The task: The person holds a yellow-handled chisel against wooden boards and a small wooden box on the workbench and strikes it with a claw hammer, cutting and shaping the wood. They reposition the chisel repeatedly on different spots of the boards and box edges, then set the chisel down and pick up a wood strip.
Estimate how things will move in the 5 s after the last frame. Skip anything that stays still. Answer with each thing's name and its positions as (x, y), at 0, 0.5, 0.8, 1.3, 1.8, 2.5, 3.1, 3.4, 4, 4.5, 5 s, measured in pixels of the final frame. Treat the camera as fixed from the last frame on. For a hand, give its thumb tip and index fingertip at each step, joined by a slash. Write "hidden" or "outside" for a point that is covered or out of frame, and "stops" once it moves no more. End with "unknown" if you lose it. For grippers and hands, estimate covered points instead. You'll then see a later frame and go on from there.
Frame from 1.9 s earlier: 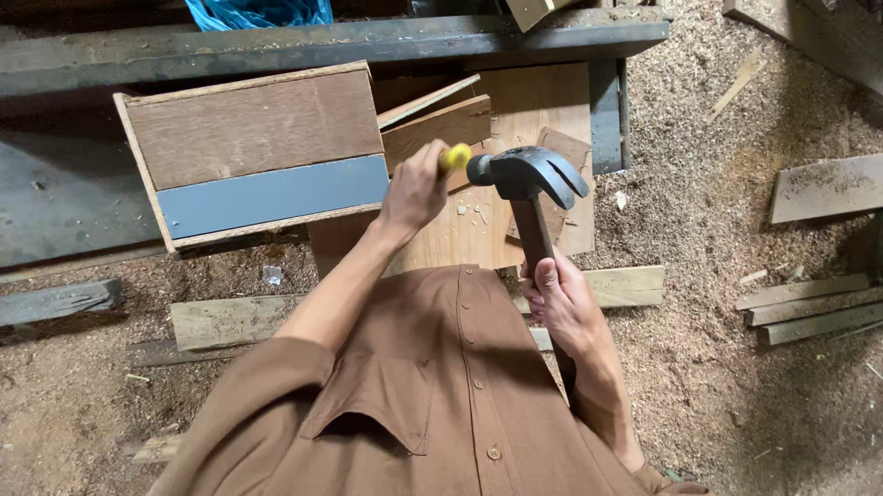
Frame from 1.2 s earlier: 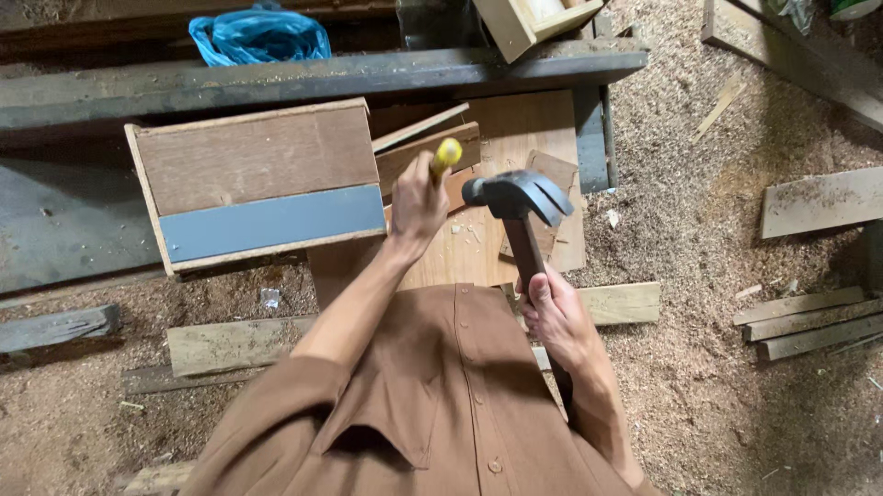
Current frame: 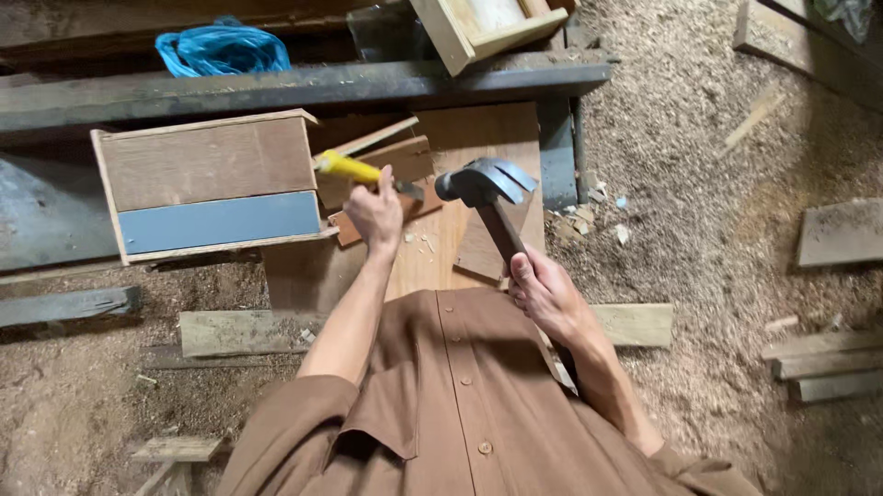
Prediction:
claw hammer: (498, 218) (497, 222) (503, 222) (474, 221) (475, 213) (486, 223) (496, 233) (491, 229) (489, 229) (487, 232) (501, 230)
yellow-handled chisel: (367, 174) (407, 182) (412, 194) (415, 186) (418, 179) (431, 215) (399, 228) (386, 214) (393, 201) (390, 159) (393, 197)
left hand: (387, 171)/(387, 178) (422, 185)/(423, 177) (424, 190)/(426, 181) (425, 188)/(431, 177) (429, 184)/(433, 182) (422, 208)/(438, 199) (407, 232)/(409, 222) (397, 209)/(395, 203) (404, 198)/(402, 188) (403, 174)/(399, 173) (398, 194)/(401, 195)
right hand: (514, 257)/(508, 279) (516, 261)/(512, 281) (521, 263)/(510, 282) (491, 256)/(499, 264) (489, 250)/(501, 256) (499, 257)/(502, 275) (510, 269)/(510, 293) (506, 266)/(509, 292) (504, 264)/(507, 289) (501, 268)/(503, 292) (513, 265)/(509, 288)

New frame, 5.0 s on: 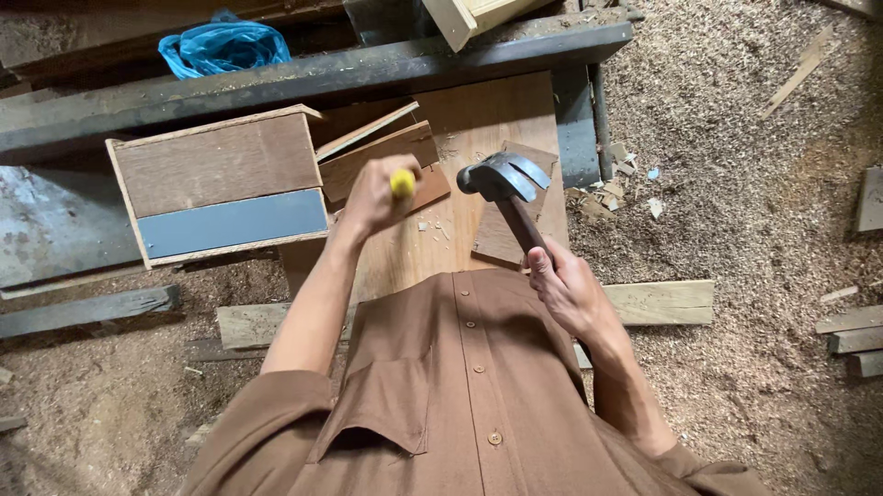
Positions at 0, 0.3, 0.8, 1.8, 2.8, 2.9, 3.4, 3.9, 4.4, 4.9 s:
yellow-handled chisel: (404, 185) (394, 212) (421, 208) (358, 144) (432, 168) (422, 164) (384, 172) (424, 191) (411, 179) (440, 153)
partly dismantled wooden board assembly: (377, 161) (377, 161) (377, 161) (377, 161) (414, 155) stops
left hand: (409, 182)/(412, 182) (417, 216)/(416, 221) (435, 198)/(430, 199) (346, 98)/(360, 132) (454, 147)/(446, 176) (447, 143)/(442, 174) (397, 138)/(400, 166) (436, 169)/(435, 189) (411, 150)/(416, 178) (465, 135)/(460, 158)

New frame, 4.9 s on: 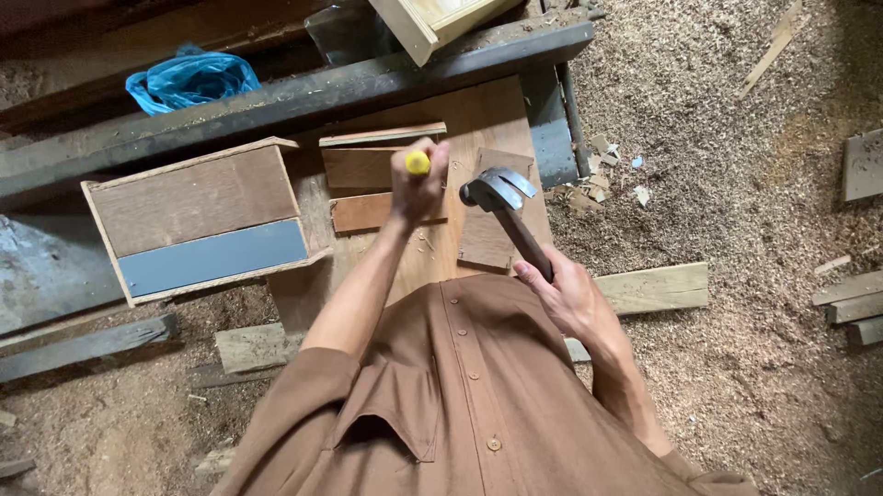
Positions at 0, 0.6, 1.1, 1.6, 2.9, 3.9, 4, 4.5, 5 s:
yellow-handled chisel: (418, 165) hidden hidden hidden (378, 189) (377, 193) (368, 189) (354, 172) (409, 156)
left hand: (441, 146)/(438, 168) (476, 182)/(480, 180) (478, 181)/(482, 183) (474, 188)/(481, 184) (400, 165)/(398, 193) (382, 157)/(392, 183) (371, 153)/(382, 179) (359, 138)/(368, 161) (435, 159)/(424, 146)
right hand: (518, 265)/(526, 269) (532, 262)/(527, 274) (508, 242)/(519, 258) (516, 250)/(518, 259) (525, 261)/(530, 285) (522, 265)/(528, 287) (522, 265)/(529, 286) (521, 261)/(527, 283) (518, 250)/(518, 270)

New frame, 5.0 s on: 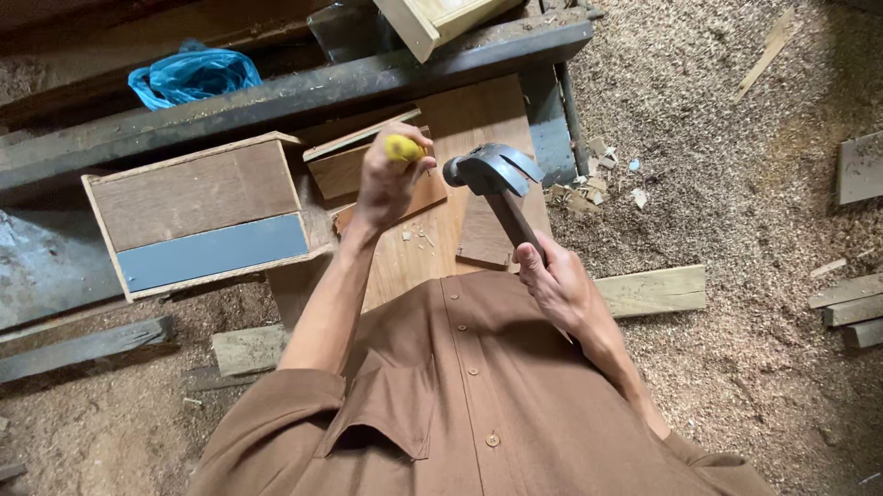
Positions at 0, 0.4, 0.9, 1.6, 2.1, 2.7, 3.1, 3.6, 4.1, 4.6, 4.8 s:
claw hammer: (505, 207) (502, 218) (499, 218) (497, 216) (503, 217) (502, 219) (506, 219) (505, 219) (485, 217) (495, 217) (497, 217)
yellow-handled chisel: (410, 153) (408, 177) (408, 191) (369, 159) (387, 179) (401, 145) (414, 180) (347, 184) (352, 203) (387, 146) (371, 140)
left hand: (436, 156)/(425, 142) (439, 169)/(420, 159) (427, 181)/(419, 177) (378, 143)/(376, 152) (404, 159)/(398, 173) (407, 135)/(406, 152) (432, 181)/(418, 176) (370, 167)/(368, 173) (370, 187)/(364, 186) (393, 136)/(395, 151) (378, 123)/(377, 146)

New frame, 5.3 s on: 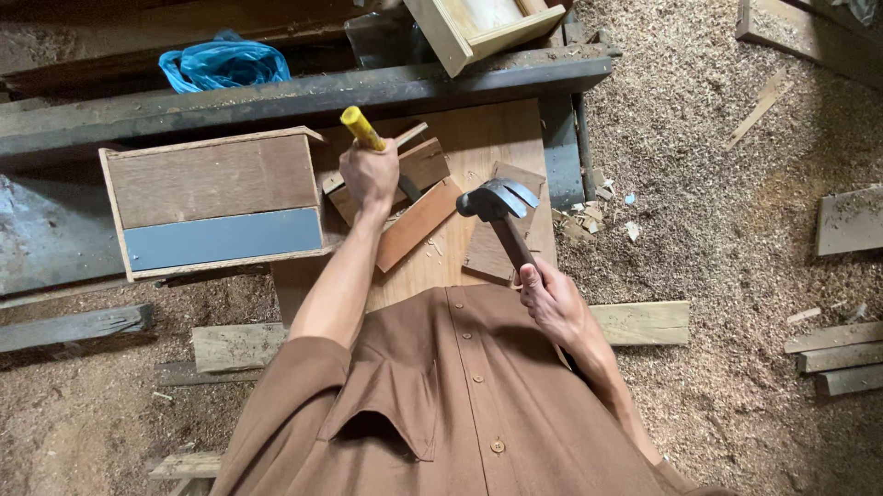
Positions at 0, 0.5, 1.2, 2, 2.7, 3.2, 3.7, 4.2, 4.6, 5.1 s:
claw hammer: (506, 231) (515, 229) (510, 227) (508, 232) (488, 236) (492, 242) (490, 268) (484, 291) (489, 316) (475, 289)
yellow-handled chisel: (378, 150) (391, 183) (414, 205) (399, 228) (383, 220) (390, 219) (380, 213) (387, 217) (389, 218) (382, 211)
left hand: (382, 130)/(381, 146) (404, 162)/(401, 177) (423, 206)/(417, 200) (406, 225)/(402, 221) (396, 216)/(387, 213) (400, 218)/(392, 213) (395, 212)/(389, 207) (396, 217)/(392, 208) (398, 220)/(392, 209) (393, 210)/(385, 202)
right hand: (522, 267)/(516, 290) (529, 264)/(524, 287) (527, 266)/(523, 286) (526, 268)/(524, 289) (507, 272)/(508, 287) (507, 280)/(511, 293) (507, 302)/(511, 291) (509, 311)/(508, 299) (506, 320)/(505, 295) (498, 304)/(505, 282)

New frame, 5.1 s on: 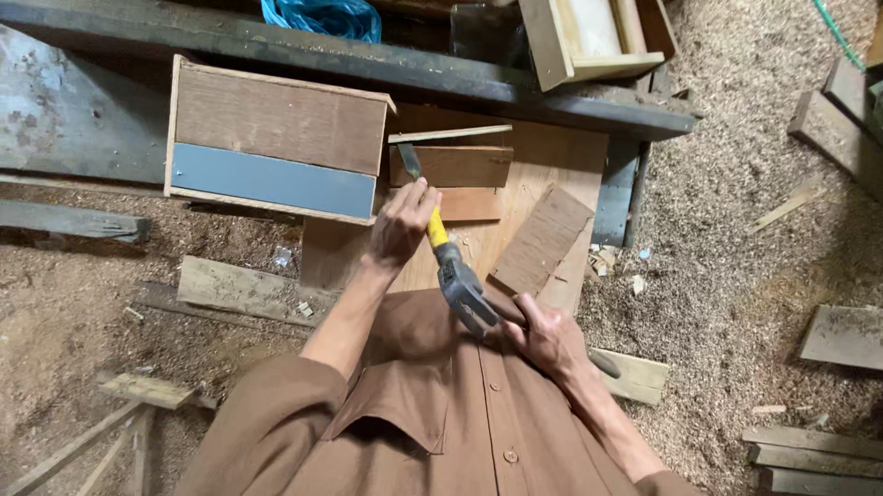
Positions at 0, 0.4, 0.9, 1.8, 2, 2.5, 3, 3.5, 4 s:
claw hammer: (490, 302) (488, 290) (580, 272) (589, 241) (572, 212) (579, 235) (560, 235) (570, 246) (560, 261)
yellow-handled chisel: (425, 200) (420, 193) (469, 225) (508, 165) (500, 174) (513, 179) (488, 177) (463, 174) (446, 174)
left hand: (435, 202)/(431, 192) (434, 189)/(426, 182) (483, 220)/(480, 211) (523, 176)/(510, 167) (516, 185)/(507, 171) (522, 194)/(519, 177) (520, 193)/(514, 177) (484, 184)/(480, 183) (474, 172)/(469, 180)
right hand: (509, 323)/(521, 303) (501, 315)/(512, 301) (575, 305)/(564, 298) (583, 274)/(573, 278) (572, 256)/(561, 276) (573, 276)/(575, 286) (559, 272)/(564, 266) (568, 283)/(562, 299) (564, 300)/(556, 303)

